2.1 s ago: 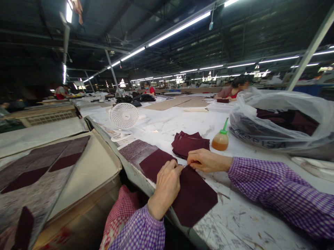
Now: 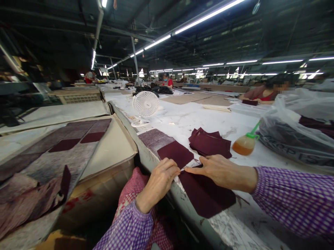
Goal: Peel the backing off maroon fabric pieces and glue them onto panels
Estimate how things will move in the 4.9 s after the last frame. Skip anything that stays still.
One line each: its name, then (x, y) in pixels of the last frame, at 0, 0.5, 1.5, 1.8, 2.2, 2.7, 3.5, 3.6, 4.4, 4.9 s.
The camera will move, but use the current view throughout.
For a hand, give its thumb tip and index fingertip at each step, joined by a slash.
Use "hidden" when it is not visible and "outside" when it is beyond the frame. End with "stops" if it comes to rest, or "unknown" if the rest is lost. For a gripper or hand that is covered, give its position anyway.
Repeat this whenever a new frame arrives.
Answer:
maroon fabric pocket piece: (206, 193) (207, 193) (210, 143) (210, 142) (209, 144) (205, 146) (208, 146) (211, 144) stops
maroon fabric pocket piece: (176, 153) (176, 153) (176, 153) (174, 149) (176, 152) (177, 153) (175, 151) (176, 152) (112, 137) (191, 171)
left hand: (179, 171)/(182, 174) (170, 163)/(176, 163) (177, 159)/(179, 161) (174, 157)/(177, 158) (166, 153)/(169, 155) (167, 153)/(169, 155) (166, 152)/(167, 154) (167, 152)/(168, 154) (114, 140)/(112, 142) (194, 190)/(201, 190)
right hand: (205, 168)/(185, 168) (199, 168)/(177, 169) (213, 135)/(213, 135) (212, 130)/(211, 128) (212, 139)/(212, 136) (208, 140)/(207, 143) (205, 135)/(199, 133) (192, 141)/(187, 143) (176, 153)/(173, 148) (199, 156)/(193, 154)

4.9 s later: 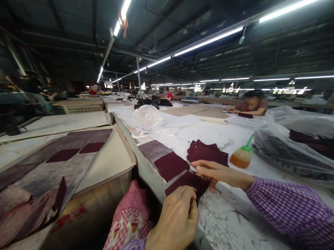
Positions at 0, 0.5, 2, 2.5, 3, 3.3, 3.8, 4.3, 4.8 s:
maroon fabric pocket piece: (189, 184) (205, 204) (207, 207) (204, 206) (203, 207) (202, 208) (200, 209) (200, 206) (201, 205)
left hand: (192, 204)/(199, 204) (194, 175)/(196, 173) (199, 178)/(201, 184) (184, 180)/(185, 185) (182, 182)/(184, 185) (181, 181)/(180, 185) (172, 182)/(174, 183) (171, 180)/(174, 185) (172, 173)/(177, 176)
right hand: (197, 169)/(191, 167) (210, 188)/(201, 174) (214, 175)/(206, 175) (213, 183)/(200, 182) (206, 181)/(185, 181) (199, 180)/(180, 180) (195, 180)/(175, 181) (193, 179)/(187, 175) (182, 175)/(184, 180)

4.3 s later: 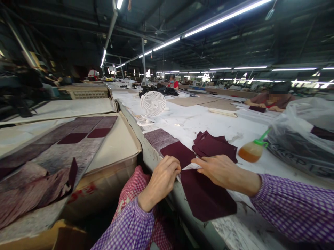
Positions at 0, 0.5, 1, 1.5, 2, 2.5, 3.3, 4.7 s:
maroon fabric pocket piece: (207, 195) (209, 195) (210, 186) (216, 152) (218, 148) stops
maroon fabric pocket piece: (178, 153) (178, 153) (178, 153) (178, 153) (183, 153) (153, 139) (203, 175) (217, 196)
left hand: (179, 168)/(181, 174) (181, 162)/(185, 165) (184, 159)/(179, 172) (190, 164)/(186, 161) (174, 150)/(178, 155) (142, 138)/(142, 139) (204, 187)/(209, 191) (204, 169)/(209, 170)
right hand: (200, 169)/(194, 165) (190, 165)/(191, 170) (199, 158)/(198, 163) (228, 142)/(224, 137) (204, 145)/(197, 145) (180, 154)/(177, 150) (205, 162)/(198, 158) (221, 167)/(217, 169)

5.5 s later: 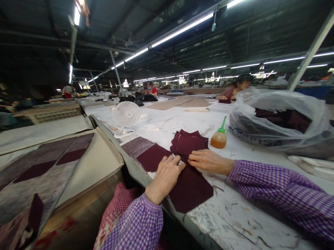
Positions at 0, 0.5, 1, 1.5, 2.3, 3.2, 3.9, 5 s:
maroon fabric pocket piece: (189, 188) (184, 189) (173, 194) (166, 200) (172, 166) (170, 143) stops
maroon fabric pocket piece: (152, 157) (152, 157) (152, 157) (152, 157) (152, 157) hidden (143, 154) (148, 142)
left hand: (181, 167)/(185, 167) (175, 168)/(178, 169) (166, 172)/(169, 174) (162, 174)/(164, 177) (164, 166)/(160, 161) unknown
right hand: (193, 163)/(192, 164) (191, 166)/(182, 168) (191, 167)/(176, 170) (187, 165)/(168, 171) (182, 147)/(184, 148) (153, 157)/(151, 154) (150, 143)/(142, 145) (142, 130)/(144, 133)

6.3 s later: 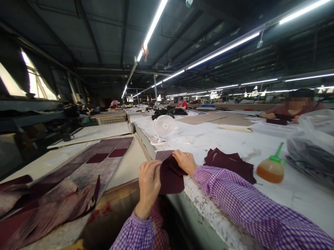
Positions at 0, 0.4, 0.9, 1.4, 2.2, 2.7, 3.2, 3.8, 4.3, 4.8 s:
maroon fabric pocket piece: (171, 172) (174, 162) (188, 159) (198, 148) (226, 177) (228, 224) (233, 241) (231, 228) stops
fanned stack of maroon pieces with grey backing: (168, 165) (168, 171) (176, 165) (180, 166) stops
left hand: (159, 167)/(163, 164) (167, 195)/(172, 172) (187, 181)/(188, 173) (182, 176)/(184, 174) (184, 154)/(210, 171) (214, 200)/(211, 186) (192, 180)/(195, 180) (216, 194)/(221, 194) (216, 194)/(222, 194) (216, 191)/(221, 195)
right hand: (173, 155)/(174, 155) (175, 151)/(175, 151) (182, 147)/(180, 147) (200, 138)/(199, 140) (202, 156)/(203, 161) (216, 204)/(204, 181) (235, 212)/(212, 190) (233, 188)/(228, 187) (234, 189)/(231, 191) (232, 188)/(229, 191)

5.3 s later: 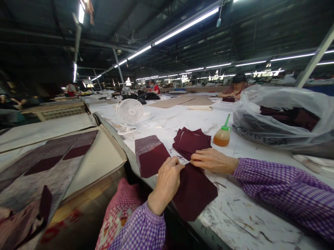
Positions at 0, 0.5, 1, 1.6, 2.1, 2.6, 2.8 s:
left hand: (180, 167)/(186, 170) (181, 167)/(186, 168) (169, 172)/(172, 175) (163, 172)/(166, 172) (162, 176)/(164, 180) (160, 178)/(162, 177) (160, 173)/(158, 166)
right hand: (196, 163)/(194, 164) (191, 164)/(183, 166) (192, 165)/(182, 168) (192, 168)/(173, 171) (187, 169)/(167, 175) (181, 172)/(169, 169) (180, 175)/(180, 173)

